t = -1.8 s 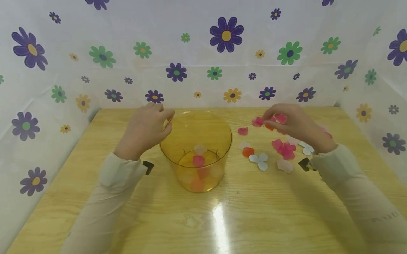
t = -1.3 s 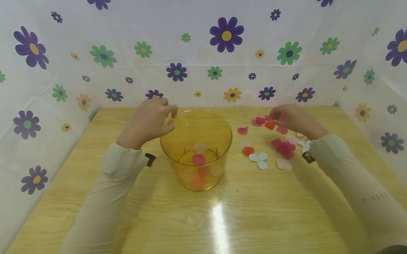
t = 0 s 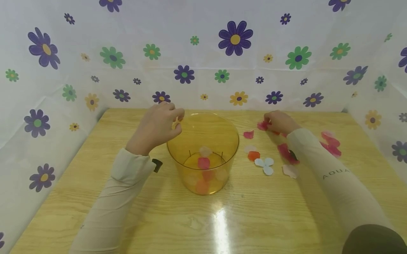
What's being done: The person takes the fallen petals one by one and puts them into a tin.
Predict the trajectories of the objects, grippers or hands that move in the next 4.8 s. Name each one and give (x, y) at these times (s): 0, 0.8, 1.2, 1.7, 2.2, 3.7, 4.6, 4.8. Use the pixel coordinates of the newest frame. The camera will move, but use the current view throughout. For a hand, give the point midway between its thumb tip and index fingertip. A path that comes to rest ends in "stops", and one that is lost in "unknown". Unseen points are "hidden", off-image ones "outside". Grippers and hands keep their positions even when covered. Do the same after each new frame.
pink petal: (266, 124) (263, 112) (239, 118) (218, 170) stops
white four-petal flower: (265, 166) (265, 166) (265, 166) (265, 166) (265, 166) (264, 165) (272, 137) (264, 124)
right hand: (255, 126) (256, 118) (237, 124) (224, 139) (241, 129) (258, 160) (262, 132) (255, 119)

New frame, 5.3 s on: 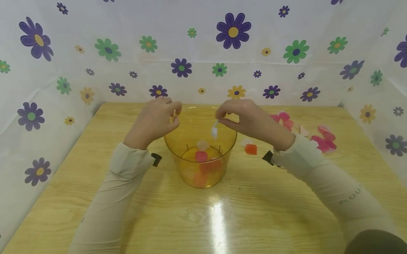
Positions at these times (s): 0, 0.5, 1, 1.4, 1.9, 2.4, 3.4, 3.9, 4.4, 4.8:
white four-petal flower: (214, 131) (217, 161) stops
orange-red petal: (251, 149) (251, 149) (251, 149) (251, 149) (252, 149) (252, 130) (210, 151) stops
right hand: (213, 121) (219, 122) (239, 136) (241, 147) (242, 148) (242, 130) (210, 124) (235, 120) (237, 139) (237, 140)

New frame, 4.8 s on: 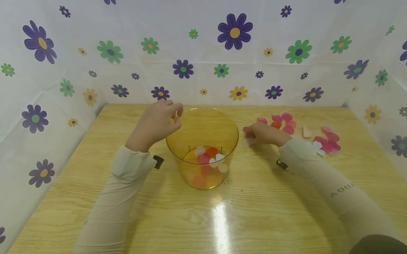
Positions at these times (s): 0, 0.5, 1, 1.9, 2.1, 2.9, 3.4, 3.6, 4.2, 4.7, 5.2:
translucent white petal: (250, 143) (252, 138) (240, 107) (209, 143) stops
pale pink petal: (289, 165) (289, 165) (289, 165) (289, 165) (289, 165) (289, 165) (291, 162) (291, 163) (278, 134) (224, 127) (209, 155)
right hand: (239, 141) (245, 136) (232, 113) (237, 123) (255, 132) (273, 161) (276, 160) (278, 159) (265, 133) (220, 120) (218, 125)

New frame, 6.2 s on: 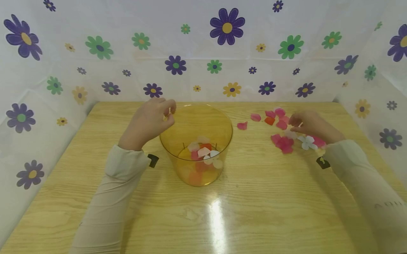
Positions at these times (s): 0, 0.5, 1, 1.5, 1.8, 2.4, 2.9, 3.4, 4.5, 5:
translucent pale petal: (291, 134) (291, 133) (292, 133) (289, 131) (287, 130) (262, 107) (187, 172) stops
right hand: (277, 128) (275, 132) (275, 132) (277, 132) (278, 131) (254, 113) (218, 121) (242, 123) (260, 136) (257, 138)

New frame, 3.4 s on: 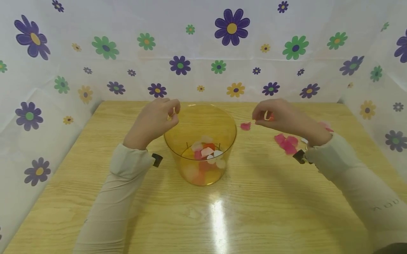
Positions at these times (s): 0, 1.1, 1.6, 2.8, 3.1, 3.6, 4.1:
deep pink petal: (280, 139) (276, 138) (272, 137) (231, 116) (224, 137) (212, 169) (212, 169)
right hand: (246, 123) (264, 137) (261, 138) (224, 120) (215, 125) (246, 121) (294, 131)

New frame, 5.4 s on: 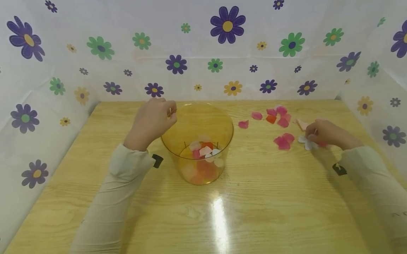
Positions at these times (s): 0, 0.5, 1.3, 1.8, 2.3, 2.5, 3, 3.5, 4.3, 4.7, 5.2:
white four-petal flower: (307, 142) (294, 130) (218, 123) (212, 164) stops
deep pink petal: (288, 138) (288, 138) (288, 138) (288, 138) (288, 138) (288, 138) (288, 138) (287, 135) (300, 133) (269, 119) (218, 128)
right hand: (295, 138) (282, 128) (217, 120) (216, 123) (273, 113) (290, 118) (275, 135) (275, 137) (284, 134) (256, 121) (211, 127)

